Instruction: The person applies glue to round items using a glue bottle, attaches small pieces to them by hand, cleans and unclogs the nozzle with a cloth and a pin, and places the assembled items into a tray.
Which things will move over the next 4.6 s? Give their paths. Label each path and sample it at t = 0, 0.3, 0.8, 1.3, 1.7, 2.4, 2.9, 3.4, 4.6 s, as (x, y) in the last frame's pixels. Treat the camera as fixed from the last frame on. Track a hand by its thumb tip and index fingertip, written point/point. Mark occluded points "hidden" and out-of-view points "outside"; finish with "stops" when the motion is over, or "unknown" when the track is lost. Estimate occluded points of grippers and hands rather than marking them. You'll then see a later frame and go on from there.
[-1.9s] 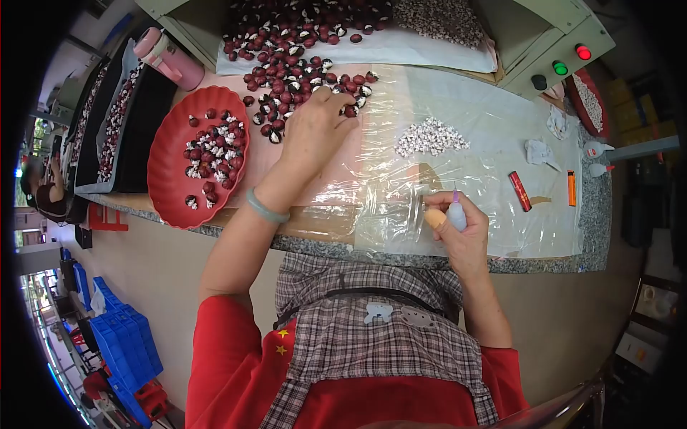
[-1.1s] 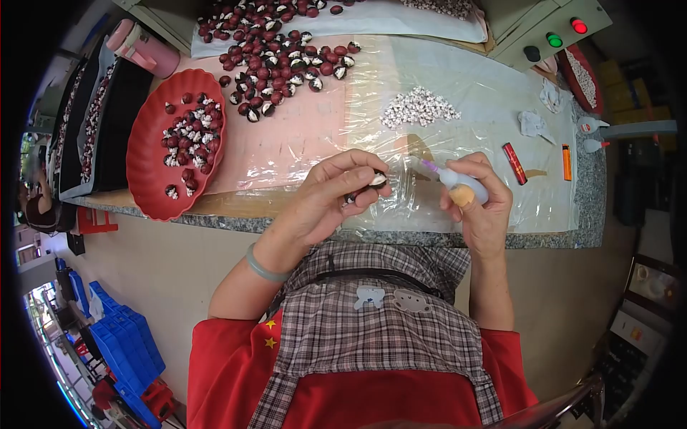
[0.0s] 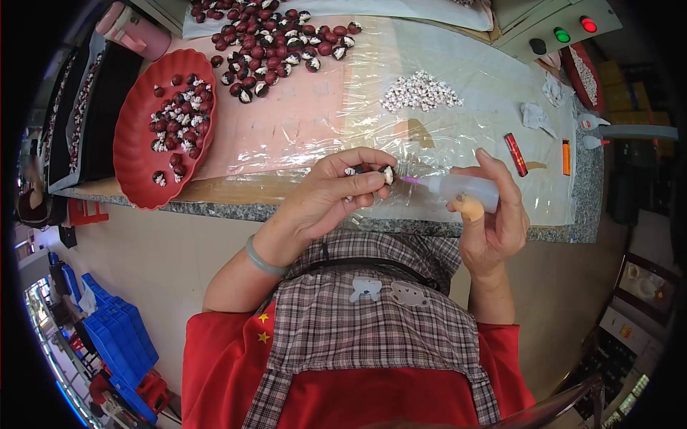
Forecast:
glue bottle with purple nozzle: (465, 191) (463, 191) (461, 192) (496, 137) (471, 111) (473, 145) (444, 175) (439, 195) (460, 177)
dark red and white ball: (357, 171) (357, 171) (358, 170) (339, 168) (338, 167) (348, 168) (357, 176) hidden hidden
dark red and white ball: (388, 175) (388, 174) (388, 174) (375, 164) (374, 165) (385, 164) (392, 171) (392, 180) (300, 89)
dark red and white ball: (312, 64) (312, 64) (312, 64) (312, 64) (312, 64) (312, 64) (312, 64) (312, 64) (337, 78)
small white piece: hidden hidden hidden hidden hidden (432, 149) (403, 171) (398, 180) hidden
left hand: (381, 176)/(391, 163) (380, 177)/(392, 163) (380, 177)/(392, 162) (366, 167)/(381, 150) (366, 168)/(379, 150) (380, 164)/(395, 152) (391, 180)/(401, 163) (390, 187)/(401, 167) (331, 88)/(333, 75)
right hand: (455, 194)/(478, 155) (447, 195)/(475, 154) (448, 195)/(473, 155) (487, 141)/(495, 127) (457, 113)/(466, 103) (442, 149)/(439, 145) (412, 176)/(415, 171) (406, 188)/(410, 185) (432, 179)/(432, 157)

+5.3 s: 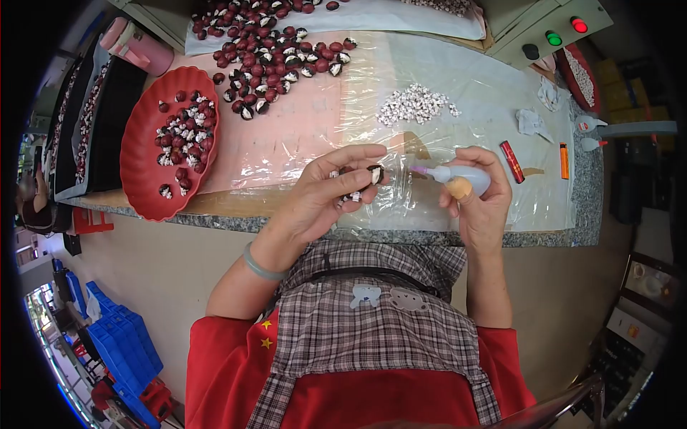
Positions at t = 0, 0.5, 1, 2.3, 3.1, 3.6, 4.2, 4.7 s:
glue bottle with purple nozzle: (462, 178) (465, 193) (457, 199) (485, 122) (475, 144) (444, 184) (434, 193) (457, 178)
dark red and white ball: (339, 175) (346, 182) (347, 182) (355, 193) (341, 177) (352, 184) (355, 194) hidden
dark red and white ball: (376, 174) (384, 182) (384, 185) (370, 167) (382, 172) (390, 179) (388, 185) (191, 122)
small white piece: hidden hidden hidden hidden (439, 151) (403, 181) (394, 185) (199, 119)
left hand: (369, 170)/(382, 157) (377, 184)/(386, 172) (379, 189)/(386, 175) (359, 166)/(377, 155) (376, 173)/(388, 157) (389, 185)/(395, 170) (384, 193)/(392, 177) (194, 131)/(192, 108)
right hand: (451, 181)/(459, 151) (462, 197)/(476, 159) (444, 202)/(466, 163) (469, 125)/(477, 113) (449, 150)/(445, 147) (414, 183)/(415, 181) (402, 190)/(400, 185) (425, 178)/(422, 160)

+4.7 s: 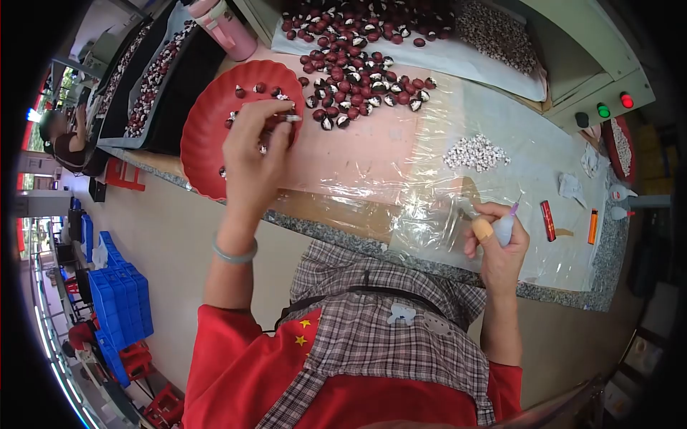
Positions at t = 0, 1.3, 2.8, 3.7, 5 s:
glue bottle with purple nozzle: (505, 227) (496, 233) (496, 241) (502, 237) (480, 171)
dark red and white ball: (327, 123) hidden (433, 218) (430, 215) (402, 200)
left hand: (285, 127)/(291, 105) (345, 149)/(349, 137) (429, 221)/(438, 207) (427, 218)/(436, 204) (396, 203)/(404, 189)
right hand: (479, 222)/(479, 206) (471, 232)/(473, 216) (483, 244)/(508, 215) (493, 240)/(514, 215) (459, 175)/(458, 169)

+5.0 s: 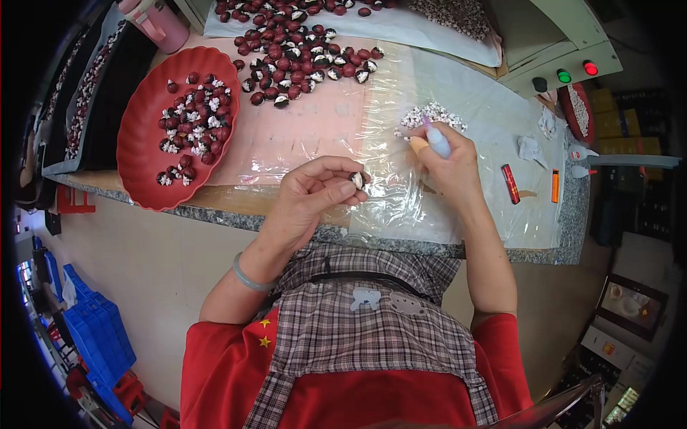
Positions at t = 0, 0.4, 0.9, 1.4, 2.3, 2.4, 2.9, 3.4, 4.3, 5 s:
glue bottle with purple nozzle: (438, 140) (441, 176) (431, 187) (433, 193) (442, 190) (451, 188) (447, 196) (442, 192) (470, 199) (461, 206)
dark red and white ball: (357, 180) (384, 187) (391, 193) (388, 194) (354, 169) (312, 155) hidden hidden hidden hidden
dark red and white ball: (281, 101) (281, 101) (281, 101) (281, 101) (281, 101) (281, 101) (289, 109) (319, 132) (387, 186) (387, 189)
small white piece: hidden (403, 183) (397, 194) (393, 195) (364, 174) (320, 156) hidden hidden hidden hidden
left hand: (351, 185)/(359, 167) (379, 194)/(384, 174) (385, 200)/(393, 182) (384, 201)/(390, 185) (356, 180)/(367, 157) (318, 155)/(324, 131) (290, 113)/(291, 100) (324, 139)/(328, 121) (382, 186)/(394, 171) (384, 190)/(394, 174)
right hand: (415, 146)/(414, 140) (412, 183)/(411, 181) (407, 194)/(405, 192) (404, 197)/(402, 194) (413, 188)/(411, 184) (424, 186)/(423, 183) (420, 196)/(420, 194) (430, 195)/(437, 174) (466, 204)/(481, 168) (449, 209)/(470, 173)

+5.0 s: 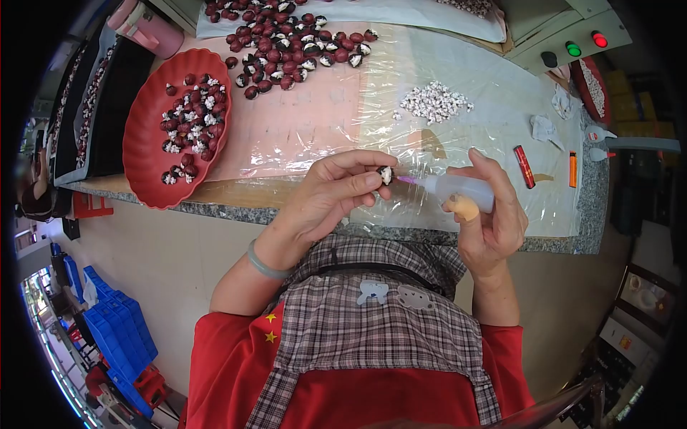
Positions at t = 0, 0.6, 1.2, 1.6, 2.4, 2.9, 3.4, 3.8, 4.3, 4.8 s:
glue bottle with purple nozzle: (462, 191) (461, 191) (448, 136) (411, 116) (401, 115) (396, 117) (405, 109) (405, 123) (420, 172) (416, 179)
dark red and white ball: (385, 175) (384, 174) (349, 162) (339, 163) (325, 158) (325, 157) (323, 153) (334, 158) (364, 168) (371, 177)
small white piece: hidden hidden hidden hidden hidden hidden hidden (374, 126) (375, 172) (375, 177)
left hand: (378, 177)/(390, 159) (374, 175)/(390, 158) (335, 165)/(351, 147) (324, 166)/(339, 146) (308, 161)/(326, 142) (310, 160)/(325, 141) (309, 158)/(325, 137) (321, 162)/(336, 141) (361, 179)/(371, 157) (367, 183)/(376, 162)
right hand: (448, 194)/(470, 154) (449, 194)/(474, 155) (424, 143)/(433, 126) (404, 120)/(408, 109) (392, 121)/(397, 107) (387, 122)/(393, 110) (392, 111)/(397, 101) (383, 135)/(387, 123) (386, 180)/(388, 166) (384, 184)/(388, 178)

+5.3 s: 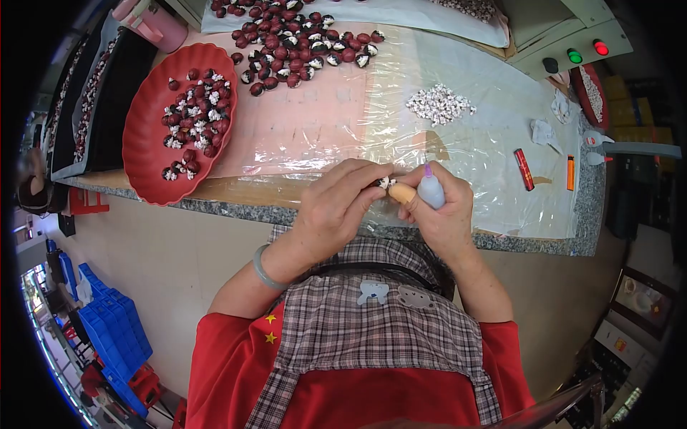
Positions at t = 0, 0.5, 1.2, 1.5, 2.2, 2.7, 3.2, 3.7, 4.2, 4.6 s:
glue bottle with purple nozzle: (430, 189) (454, 165) (461, 176) (449, 171) (472, 174) (485, 187) (478, 196) (473, 197) (500, 171) (475, 146)
dark red and white ball: hidden (326, 153) (348, 81) (354, 160) hidden hidden hidden hidden hidden hidden
dark red and white ball: (383, 183) (341, 129) (356, 141) (363, 146) (375, 163) (378, 173) (376, 173) (377, 174) (372, 169) (358, 162)
dark red and white ball: (362, 60) (362, 60) (371, 80) (380, 147) (395, 167) (399, 176) (400, 177) (400, 178) (393, 171) (380, 165)
small white piece: (391, 183) (346, 129) hidden hidden hidden hidden hidden hidden hidden hidden
left hand: (378, 188)/(389, 166) (341, 120)/(355, 116) (370, 86)/(368, 75) (384, 160)/(385, 136) (391, 166)/(406, 152) (395, 178)/(407, 163) (395, 182)/(406, 165) (396, 184)/(406, 167) (387, 175)/(399, 158) (371, 167)/(384, 149)
right hand: (396, 189)/(402, 189) (422, 162)/(424, 160) (433, 178)/(437, 169) (440, 178)/(445, 154) (469, 175)/(470, 156) (485, 189)/(496, 153) (467, 199)/(487, 165) (460, 198)/(483, 162) (496, 177)/(510, 155) (454, 149)/(464, 132)

